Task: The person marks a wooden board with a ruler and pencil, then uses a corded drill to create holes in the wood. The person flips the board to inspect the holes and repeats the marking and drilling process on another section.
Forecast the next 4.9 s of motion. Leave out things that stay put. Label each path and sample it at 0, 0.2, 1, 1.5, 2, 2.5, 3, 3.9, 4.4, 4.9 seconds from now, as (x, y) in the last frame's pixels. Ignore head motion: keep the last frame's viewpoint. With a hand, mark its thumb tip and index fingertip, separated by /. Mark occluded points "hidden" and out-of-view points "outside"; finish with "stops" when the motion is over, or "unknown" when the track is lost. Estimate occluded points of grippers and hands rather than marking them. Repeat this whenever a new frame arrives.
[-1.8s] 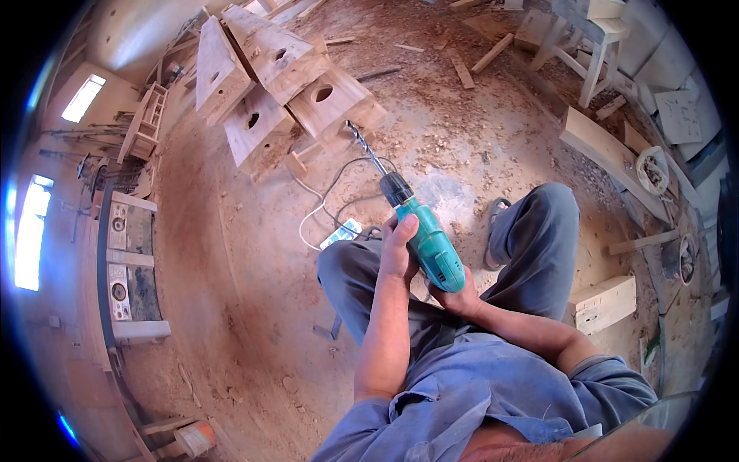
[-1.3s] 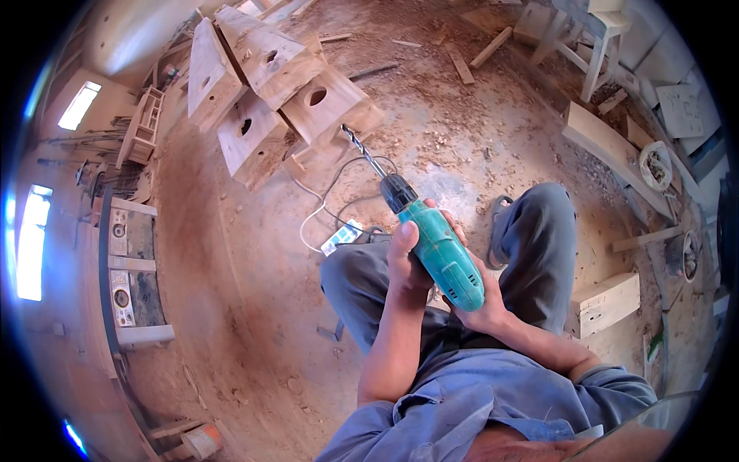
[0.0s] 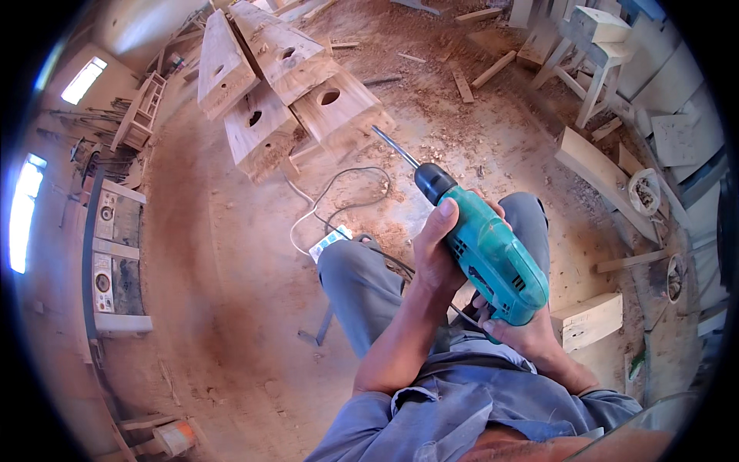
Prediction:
teal corded power drill: (485, 246) (490, 244) (481, 231) (479, 227) (478, 225) (481, 224) (479, 224) (471, 238) (463, 242) (462, 244)
left hand: (437, 201)/(482, 193) (441, 192)/(487, 192) (418, 173)/(464, 176) (415, 169)/(464, 173) (415, 167)/(466, 173) (421, 168)/(468, 173) (417, 167)/(466, 174) (401, 184)/(461, 176) (391, 188)/(453, 174) (404, 199)/(453, 183)
right hand: (487, 324)/(485, 295) (495, 328)/(493, 296) (489, 319)/(487, 285) (489, 315)/(485, 282) (488, 316)/(486, 282) (489, 314)/(488, 275) (487, 316)/(488, 271) (482, 334)/(483, 302) (472, 334)/(480, 284) (467, 321)/(469, 293)

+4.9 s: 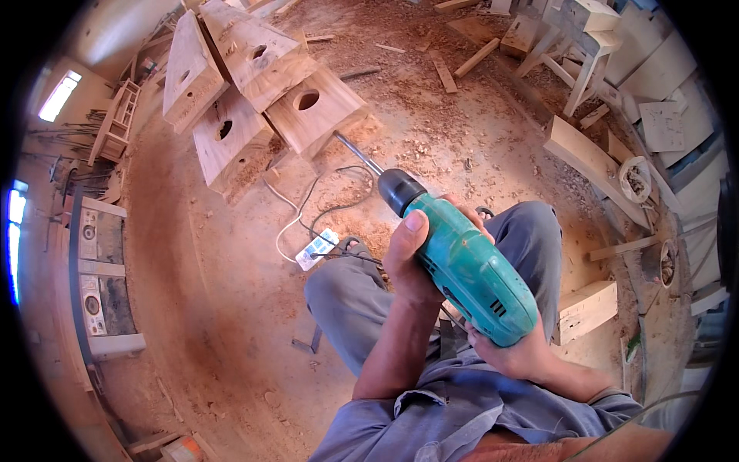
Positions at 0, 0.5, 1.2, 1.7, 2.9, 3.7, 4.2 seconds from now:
teal corded power drill: (465, 263) (441, 268) (468, 269) (461, 261) (444, 264) stops
left hand: (401, 221)/(454, 197) (398, 232)/(439, 207) (420, 229)/(465, 213) (407, 218)/(452, 200) (413, 235)/(444, 211) (409, 236)/(447, 212) (408, 237)/(449, 215)
right hand: (472, 339)/(473, 309) (447, 334)/(448, 316) (471, 336)/(471, 312) (467, 327)/(466, 306) (446, 324)/(446, 312) (449, 328)/(450, 303) (449, 332)/(448, 307)

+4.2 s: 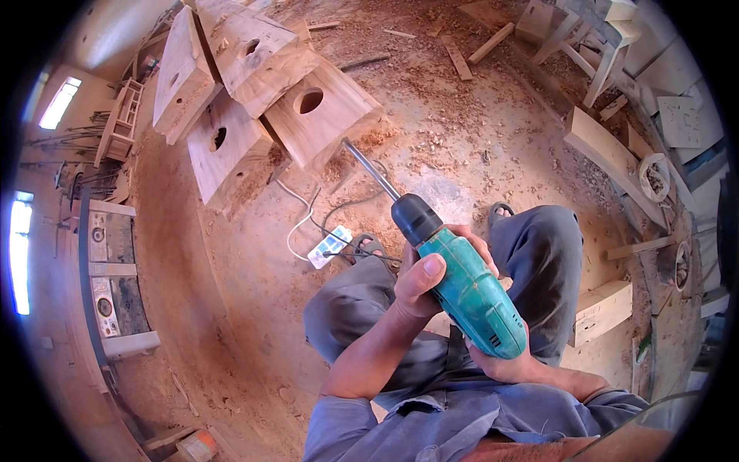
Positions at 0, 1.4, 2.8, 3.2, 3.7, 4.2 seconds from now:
teal corded power drill: (464, 284) (459, 273) (460, 267) (457, 262) (454, 258) (450, 251)
left hand: (432, 266)/(476, 236) (423, 251)/(469, 221) (414, 238)/(457, 201) (405, 236)/(456, 197) (401, 230)/(452, 194) (403, 226)/(444, 188)
right hand: (468, 349)/(469, 324) (465, 341)/(466, 313) (470, 332)/(473, 307) (468, 331)/(471, 299) (467, 327)/(468, 296) (462, 323)/(464, 291)

